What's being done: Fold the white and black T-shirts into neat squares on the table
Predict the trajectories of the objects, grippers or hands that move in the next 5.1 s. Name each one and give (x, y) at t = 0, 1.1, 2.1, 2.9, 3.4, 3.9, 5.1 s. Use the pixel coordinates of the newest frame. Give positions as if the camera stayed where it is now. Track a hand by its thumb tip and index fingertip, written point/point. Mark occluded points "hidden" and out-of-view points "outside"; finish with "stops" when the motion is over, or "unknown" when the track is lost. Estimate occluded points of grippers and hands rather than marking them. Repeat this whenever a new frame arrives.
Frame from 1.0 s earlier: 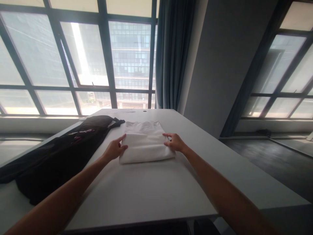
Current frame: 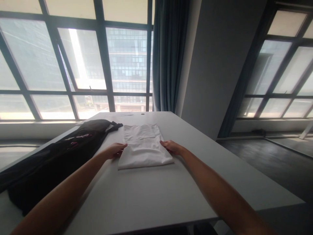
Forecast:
left hand: (131, 144)/(126, 149) (125, 159)/(115, 162) (126, 154)/(122, 155) (125, 141)/(125, 138) (131, 144)/(128, 142) (127, 143)/(125, 140) (142, 153)/(138, 146)
right hand: (157, 141)/(159, 147) (168, 159)/(171, 154) (163, 151)/(169, 150) (163, 145)/(163, 139) (165, 145)/(163, 142) (163, 141)/(162, 135) (163, 141)/(161, 137)

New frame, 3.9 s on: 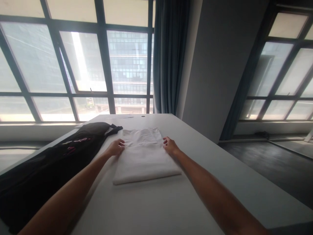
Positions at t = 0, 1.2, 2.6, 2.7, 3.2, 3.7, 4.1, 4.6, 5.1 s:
white T-shirt: (145, 155) (146, 153) (144, 153) (144, 151) (141, 145) (139, 153) stops
left hand: (126, 148)/(125, 144) (141, 159)/(138, 150) (125, 167)/(132, 158) (125, 163)/(129, 159) (119, 137)/(121, 143) (122, 154)/(121, 148) (120, 156)/(121, 151) (139, 161)/(137, 153) (121, 150)/(117, 144)
right hand: (164, 145)/(162, 139) (164, 145)/(161, 141) (168, 160)/(162, 153) (166, 157)/(162, 154) (164, 131)/(161, 135) (160, 147)/(158, 142) (160, 147)/(159, 142) (145, 156)/(144, 151) (155, 148)/(158, 144)

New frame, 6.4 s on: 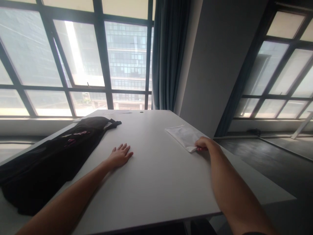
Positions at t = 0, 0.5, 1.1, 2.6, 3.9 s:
white T-shirt: (186, 136) (192, 137) (201, 138) stops
black T-shirt with pink lettering: (63, 151) (63, 151) (63, 151) (90, 155) (139, 148)
left hand: (132, 152)/(130, 146) (133, 152)/(130, 146) (132, 151)/(131, 147) (140, 162)/(145, 159) (86, 142)/(84, 141)
right hand: (193, 144)/(195, 145) (179, 139)/(180, 136) (188, 139)/(190, 136) (149, 150)/(142, 145) (177, 145)/(174, 144)

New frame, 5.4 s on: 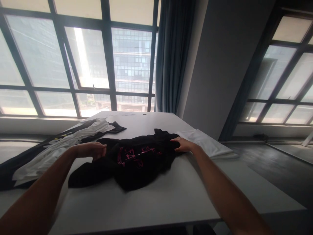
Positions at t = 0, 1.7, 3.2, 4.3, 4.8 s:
black T-shirt with pink lettering: (132, 159) (136, 149) (136, 151) (138, 152) (137, 154)
right hand: (175, 151)/(170, 142) (161, 120)/(162, 119) (200, 137)/(191, 138) (182, 148)/(179, 147) unknown

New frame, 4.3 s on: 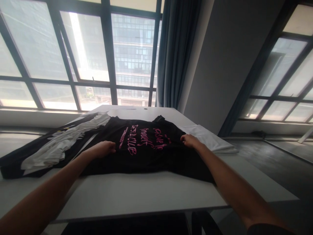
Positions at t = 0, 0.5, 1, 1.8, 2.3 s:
black T-shirt with pink lettering: (141, 145) (141, 147) (141, 152) (139, 148) (139, 144)
left hand: (115, 151)/(112, 152) (111, 166)/(105, 164) unknown

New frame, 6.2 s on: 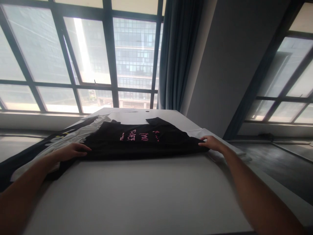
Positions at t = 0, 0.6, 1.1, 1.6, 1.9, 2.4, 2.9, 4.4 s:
black T-shirt with pink lettering: (142, 140) (141, 143) (140, 148) (140, 149) (138, 150) (138, 149) (138, 148) (139, 156)
left hand: (89, 155)/(90, 151) (86, 156)/(88, 155) (78, 162)/(81, 158) (96, 148)/(93, 146) (94, 145)/(91, 146) (94, 145)/(92, 144) (93, 145)/(92, 143) (107, 153)/(109, 145)
right hand: (197, 144)/(199, 142) (200, 151)/(204, 149) (206, 160)/(212, 157) (182, 140)/(184, 136) (181, 135)/(179, 132) (181, 133)/(178, 131) (178, 136)/(177, 131) (164, 126)/(168, 123)

